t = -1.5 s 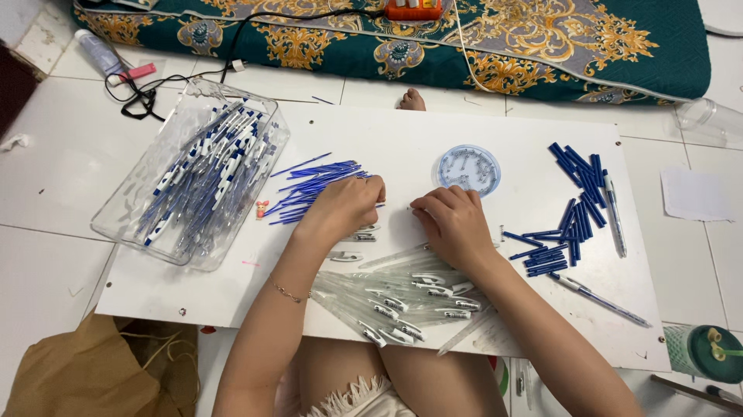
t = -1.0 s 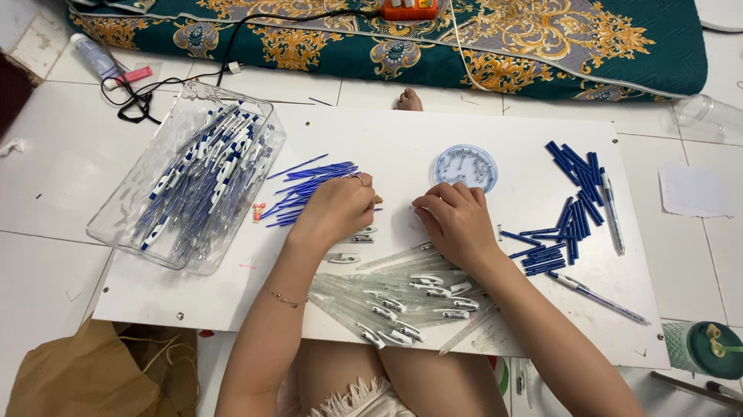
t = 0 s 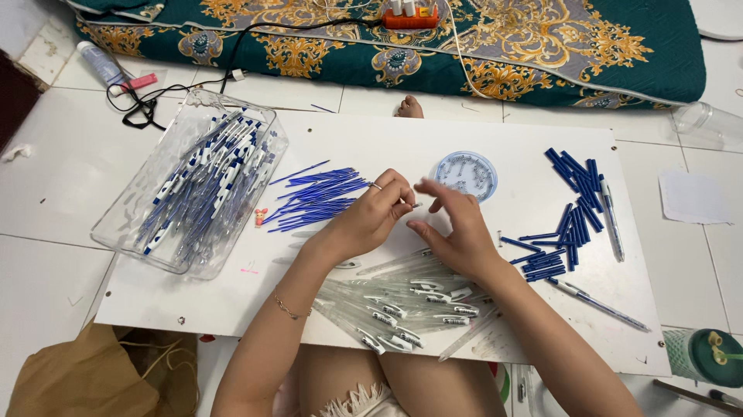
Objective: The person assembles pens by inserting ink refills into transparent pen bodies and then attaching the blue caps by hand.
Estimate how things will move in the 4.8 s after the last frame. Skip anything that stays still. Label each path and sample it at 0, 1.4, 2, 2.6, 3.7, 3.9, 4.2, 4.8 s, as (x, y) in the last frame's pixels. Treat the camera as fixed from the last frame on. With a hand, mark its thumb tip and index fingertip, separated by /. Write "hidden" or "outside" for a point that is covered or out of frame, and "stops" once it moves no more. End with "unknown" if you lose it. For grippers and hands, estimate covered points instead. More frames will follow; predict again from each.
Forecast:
blue ink refill: (383, 212) (386, 227) (400, 201) hidden hidden hidden hidden hidden
transparent pen body: hidden hidden (398, 202) (377, 195) (383, 210) (385, 211) (390, 210) (395, 208)
blue pen cap: hidden hidden hidden (534, 235) (439, 206) stops
left hand: (412, 205)/(407, 210) (378, 229)/(371, 232) (403, 206)/(419, 198) (394, 196)/(410, 181) (409, 211)/(426, 183) (409, 215)/(425, 186) (412, 218)/(426, 179) (424, 216)/(430, 175)
right hand: (412, 222)/(423, 179) (427, 218)/(422, 217) (472, 198)/(467, 170) (540, 240)/(534, 242) (456, 202)/(451, 203) (451, 205)/(448, 202) stops

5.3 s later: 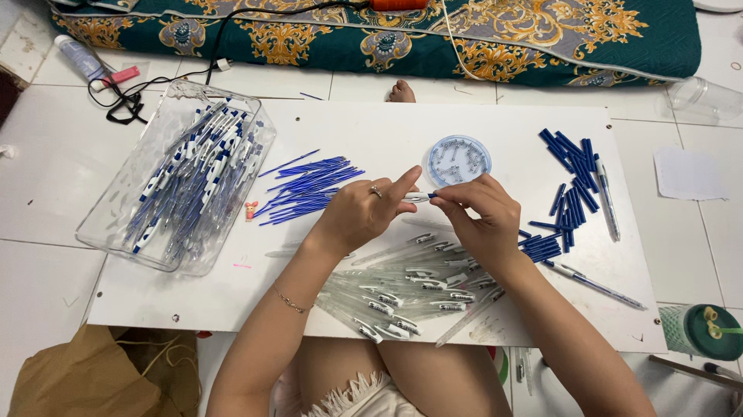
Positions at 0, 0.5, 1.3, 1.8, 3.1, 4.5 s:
blue ink refill: hidden hidden hidden (331, 200) (379, 194) (380, 181)
left hand: (419, 206)/(422, 165) (420, 215)/(425, 172) (221, 146)/(215, 152) (348, 201)/(347, 196) (389, 193)/(399, 194) (392, 178)/(394, 177)
right hand: (436, 195)/(436, 197) (436, 194)/(436, 199) (492, 221)/(493, 216) (478, 212)/(482, 209) (440, 189)/(436, 187) (445, 207)/(449, 198)

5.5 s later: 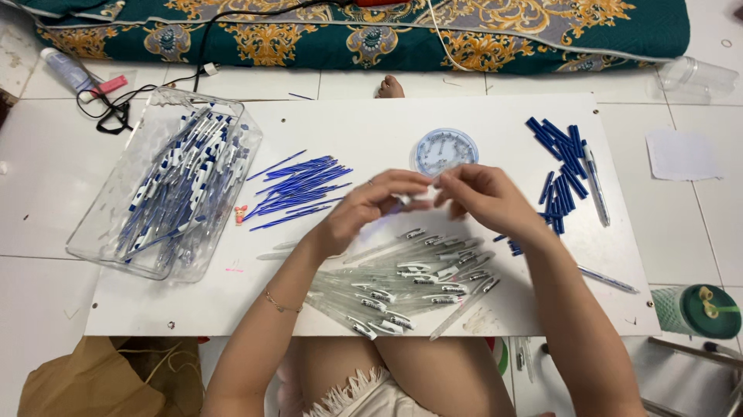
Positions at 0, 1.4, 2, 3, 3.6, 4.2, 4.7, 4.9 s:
transparent pen body: (404, 202) (373, 200) (369, 196) (371, 190) (368, 190) (365, 189) hidden hidden
left hand: (383, 211)/(427, 193) (411, 205)/(409, 189) (406, 199)/(409, 185) (406, 198)/(403, 172) (406, 202)/(402, 172) (404, 198)/(401, 170) (203, 155)/(199, 149) (255, 137)/(253, 137)
right hand: (441, 178)/(436, 190) (433, 199)/(429, 207) (416, 201)/(411, 190) (423, 192)/(420, 194) (419, 193)/(416, 196) (417, 193)/(413, 193) (444, 183)/(437, 174) (438, 182)/(432, 170)

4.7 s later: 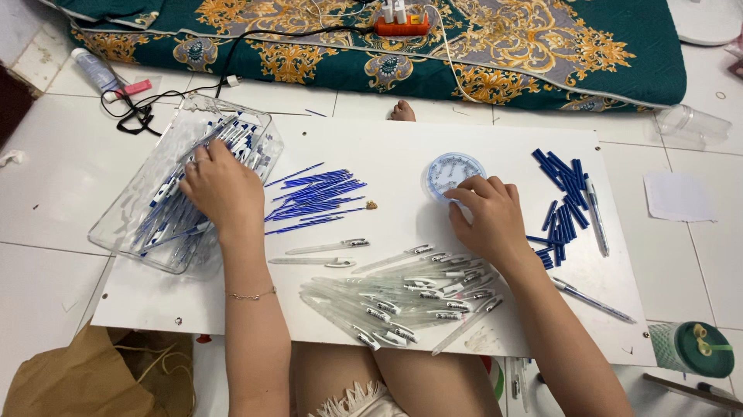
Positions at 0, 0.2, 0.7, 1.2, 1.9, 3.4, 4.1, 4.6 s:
blue ink refill: hidden hidden hidden hidden (342, 201) (384, 202) (378, 190) (380, 191)
transparent pen body: (394, 259) (394, 259) (394, 259) (394, 259) (394, 259) (394, 259) (406, 248) (456, 206)
left hand: (229, 158)/(226, 152) (281, 146)/(279, 145) (354, 209)/(348, 210) (357, 205)/(351, 206) (351, 208)/(355, 202) (409, 209)/(409, 201) (396, 188)/(390, 193) (395, 188)/(391, 193)
right hand: (455, 204)/(448, 195) (449, 203)/(444, 190) (456, 196)/(455, 190) (472, 180)/(470, 175) (452, 196)/(452, 195) (421, 221)/(422, 199) (435, 251)/(433, 241) (466, 205)/(474, 201)

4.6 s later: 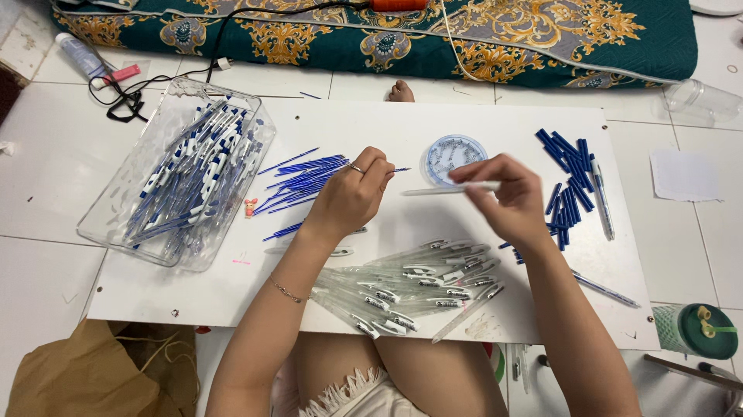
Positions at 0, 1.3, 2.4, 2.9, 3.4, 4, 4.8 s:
transparent pen body: (452, 189) (402, 200) (437, 198) (406, 178) stops
blue pen cap: hidden hidden hidden hidden (515, 173) (459, 183) (453, 186)
left hand: (389, 172)/(385, 177) (415, 207)/(439, 190) (435, 216)/(425, 183) (405, 176)/(409, 170) (408, 176)/(411, 175) (409, 177)/(413, 176) (404, 172)/(409, 174)
right hand: (462, 188)/(471, 183) (423, 204)/(422, 205) (441, 196)/(448, 188) (550, 218)/(538, 208) (517, 182)/(516, 177) (470, 178)/(468, 178) (454, 181)/(452, 177)

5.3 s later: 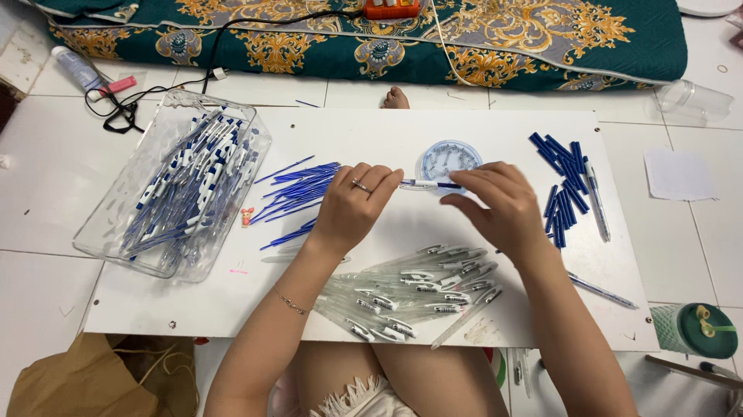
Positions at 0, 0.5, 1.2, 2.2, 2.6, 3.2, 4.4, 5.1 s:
blue ink refill: hidden hidden hidden hidden hidden (341, 185) (362, 166) (385, 178)
left hand: (395, 177)/(403, 173) (402, 183)/(405, 183) (212, 169)/(190, 159) (362, 202)/(363, 197) (333, 184)/(334, 174) (340, 184)/(340, 180) (361, 165)/(342, 136) (385, 177)/(357, 146)
right hand: (444, 190)/(449, 174) (443, 190)/(443, 192) (428, 220)/(430, 218) (425, 256)/(421, 248) (459, 201)/(457, 191) (453, 194)/(452, 184) (423, 207)/(427, 213) (415, 211)/(418, 216)

